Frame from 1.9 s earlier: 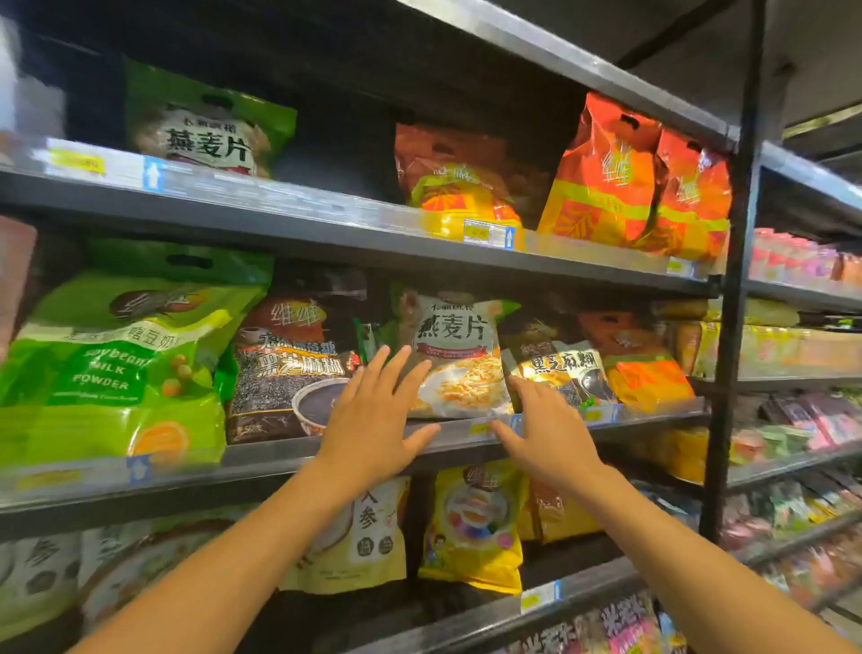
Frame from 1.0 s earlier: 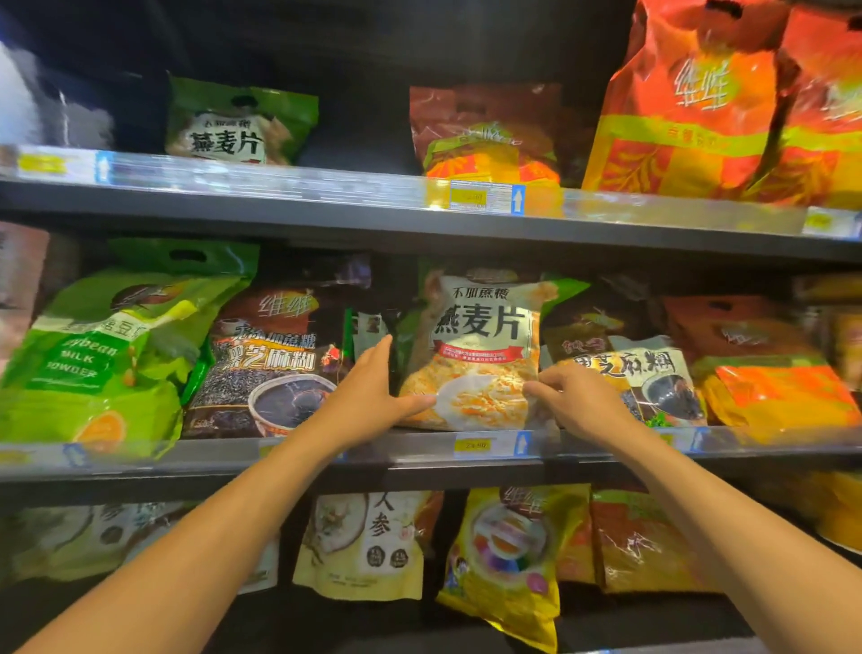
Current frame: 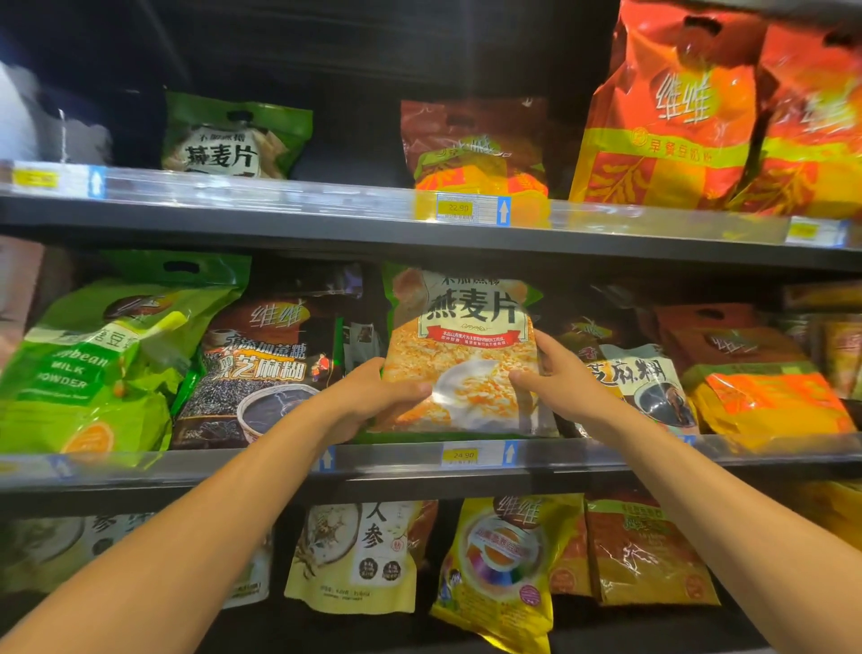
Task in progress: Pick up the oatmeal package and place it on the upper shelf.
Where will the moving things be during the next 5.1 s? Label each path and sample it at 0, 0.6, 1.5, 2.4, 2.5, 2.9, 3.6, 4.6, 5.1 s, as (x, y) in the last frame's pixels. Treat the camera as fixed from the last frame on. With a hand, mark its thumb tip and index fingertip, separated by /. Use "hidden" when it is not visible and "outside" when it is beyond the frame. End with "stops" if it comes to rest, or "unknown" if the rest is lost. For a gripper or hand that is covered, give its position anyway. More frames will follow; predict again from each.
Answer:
green-edged oatmeal bag: (465, 351) (462, 356) (216, 364) outside outside (63, 69) (147, 72) (195, 144) (195, 145)
left hand: (431, 387)/(429, 381) (413, 369)/(413, 394) (130, 406)/(174, 396) outside outside outside/(8, 106) (96, 82)/(101, 102) (154, 145)/(146, 169) (154, 147)/(135, 163)
right hand: (514, 374)/(510, 337) (510, 340)/(511, 313) (287, 359)/(316, 281) outside outside (84, 91)/(148, 24) (164, 116)/(173, 68) (216, 180)/(240, 163) (210, 179)/(242, 161)

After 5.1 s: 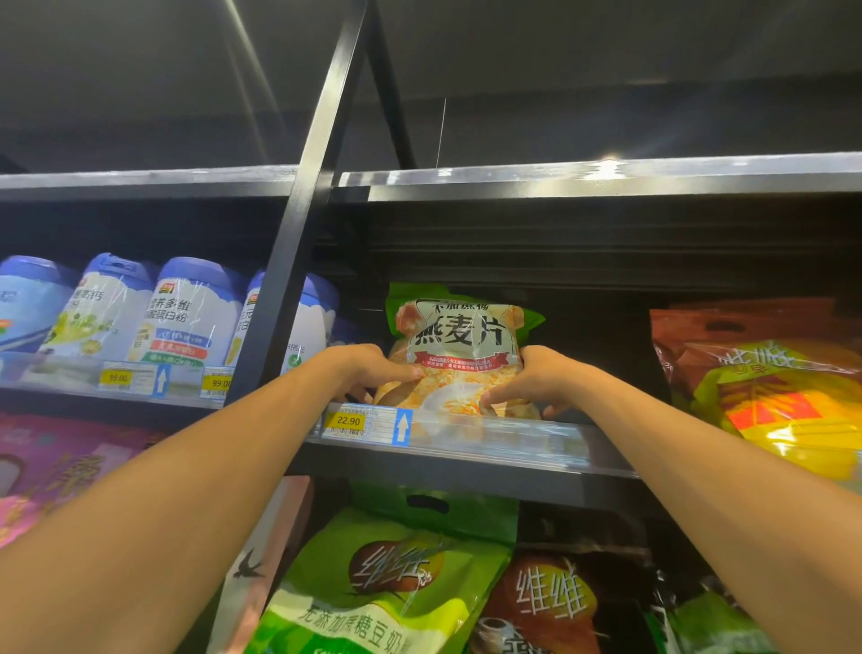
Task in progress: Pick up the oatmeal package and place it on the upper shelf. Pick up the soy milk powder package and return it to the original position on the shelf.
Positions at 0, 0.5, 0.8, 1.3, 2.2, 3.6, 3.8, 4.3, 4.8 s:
green soy milk powder bag: (381, 593) (381, 593) (381, 593) (381, 593) (403, 613) outside outside outside hidden
left hand: (425, 372)/(391, 381) (410, 358)/(379, 329) (412, 359)/(391, 301) (325, 599)/(316, 456) outside outside outside unknown
right hand: (480, 405)/(500, 380) (490, 376)/(525, 344) (489, 375)/(525, 320) (459, 602)/(492, 494) outside outside outside unknown

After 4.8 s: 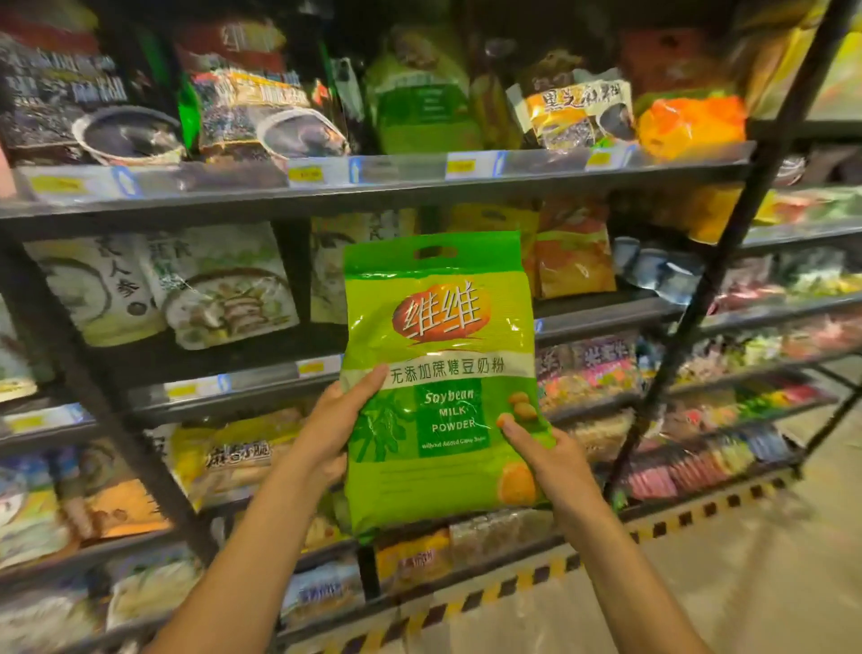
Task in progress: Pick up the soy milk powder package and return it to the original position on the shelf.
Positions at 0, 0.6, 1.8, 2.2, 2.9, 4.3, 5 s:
green soy milk powder bag: (442, 382) (542, 466) (485, 139) (452, 77) (447, 101) (443, 102) (437, 96)
left hand: (388, 372)/(400, 371) (508, 487)/(483, 461) (447, 133)/(436, 120) (414, 63)/(416, 66) (427, 97)/(418, 97) (419, 141)/(415, 147) (399, 150)/(421, 147)
right hand: (502, 423)/(501, 411) (600, 505)/(600, 491) (554, 153)/(536, 162) (500, 113)/(510, 87) (484, 99)/(512, 69) (474, 141)/(482, 144) (467, 146)/(462, 150)

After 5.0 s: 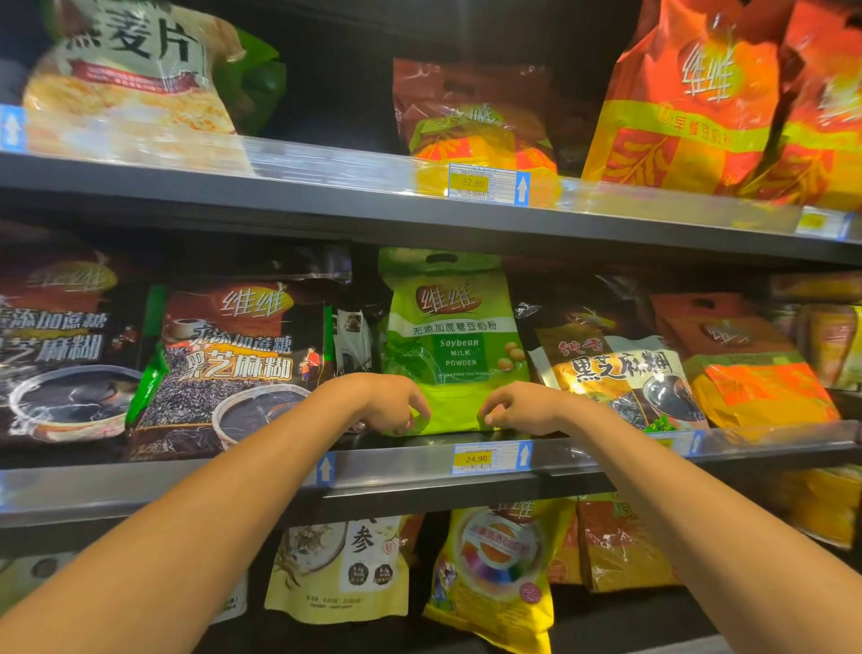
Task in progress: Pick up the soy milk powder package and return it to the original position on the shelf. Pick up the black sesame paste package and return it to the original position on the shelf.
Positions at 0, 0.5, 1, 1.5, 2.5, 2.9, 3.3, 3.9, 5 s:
dark brown and red black sesame paste bag: (232, 364) (232, 364) (232, 364) (232, 364) (224, 365) (225, 365) (211, 351) (197, 388) outside
left hand: (400, 419)/(430, 411) (403, 417)/(426, 411) (410, 404)/(426, 393) (326, 480)/(317, 409) (179, 427)/(115, 425) (181, 420)/(112, 431) (165, 361)/(140, 370) (123, 456)/(126, 446) outside
right hand: (486, 416)/(480, 415) (474, 423)/(480, 419) (481, 409)/(486, 405) (452, 480)/(464, 406) (246, 390)/(335, 354) (261, 383)/(305, 381) (254, 338)/(271, 370) (254, 405)/(296, 419) outside

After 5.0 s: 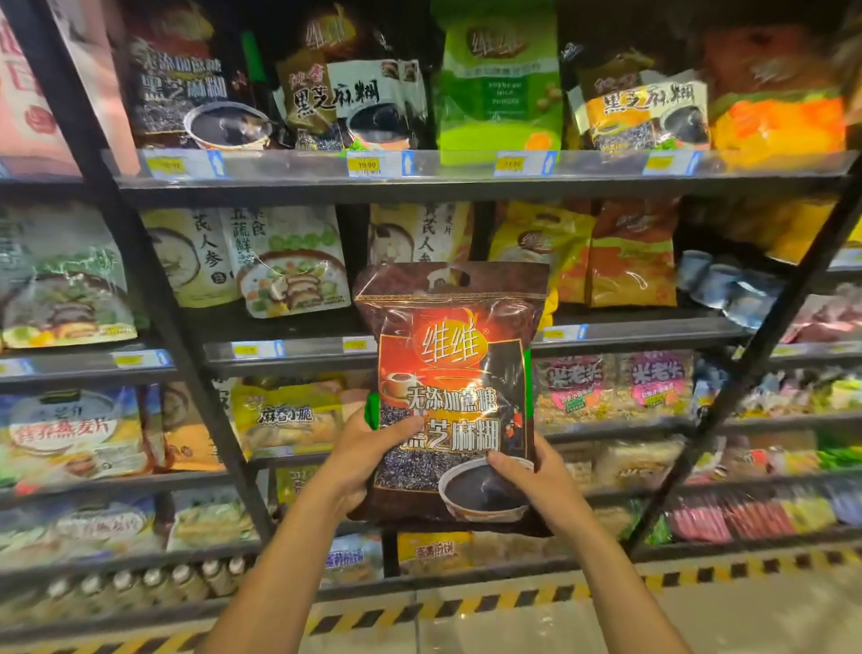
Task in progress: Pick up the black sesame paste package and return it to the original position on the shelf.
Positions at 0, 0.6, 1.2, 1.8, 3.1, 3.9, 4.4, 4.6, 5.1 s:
dark brown and red black sesame paste bag: (451, 398) (411, 407) (295, 250) (225, 121) (228, 96) (208, 91) stops
left hand: (427, 422)/(416, 405) (394, 437)/(381, 415) (257, 272)/(254, 257) (168, 89)/(183, 110) (170, 98)/(150, 59) (159, 131)/(190, 138) (163, 131)/(190, 139) (168, 131)/(190, 139) (223, 140)/(214, 121)
right hand: (488, 458)/(496, 436) (450, 488)/(462, 448) (335, 323)/(348, 293) (238, 138)/(254, 143) (223, 134)/(246, 124) (218, 144)/(236, 123) (217, 137)/(260, 135) (222, 129)/(255, 129) (296, 130)/(308, 95)

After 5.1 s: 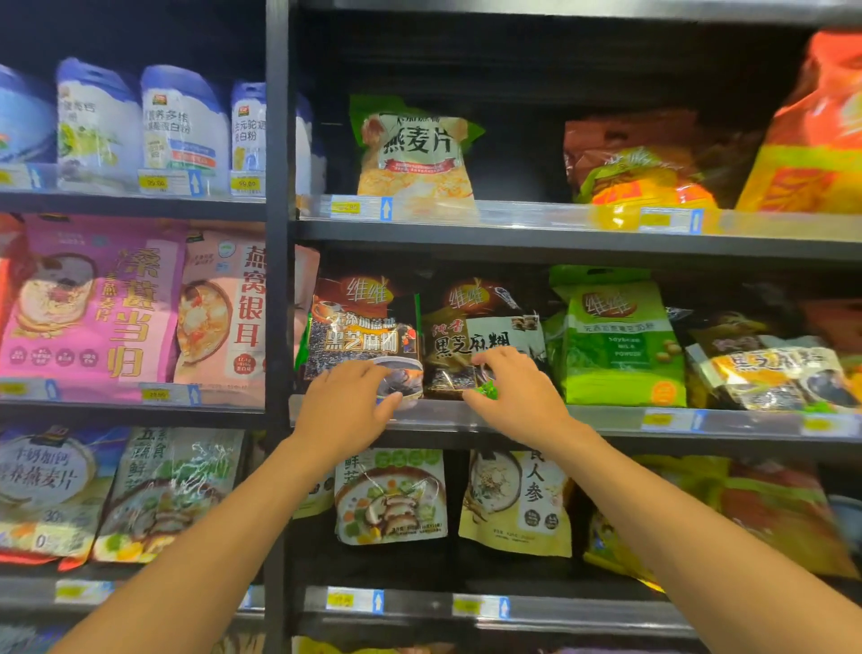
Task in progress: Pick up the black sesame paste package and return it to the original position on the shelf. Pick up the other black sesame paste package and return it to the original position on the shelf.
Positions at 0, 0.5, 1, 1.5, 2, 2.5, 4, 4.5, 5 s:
brown, gold and cream black sesame paste bag: (765, 367) (765, 367) (765, 367) (736, 369) (709, 371) (702, 355) (770, 553) outside outside
left hand: (401, 397)/(390, 376) (613, 467)/(580, 407) (799, 446)/(747, 383) (780, 394)/(708, 376) (777, 396)/(696, 366) (800, 351)/(705, 321) outside/(858, 566) outside outside
right hand: (470, 394)/(478, 361) (711, 478)/(713, 409) outside outside (823, 376)/(838, 367) (834, 339)/(838, 354) outside outside outside

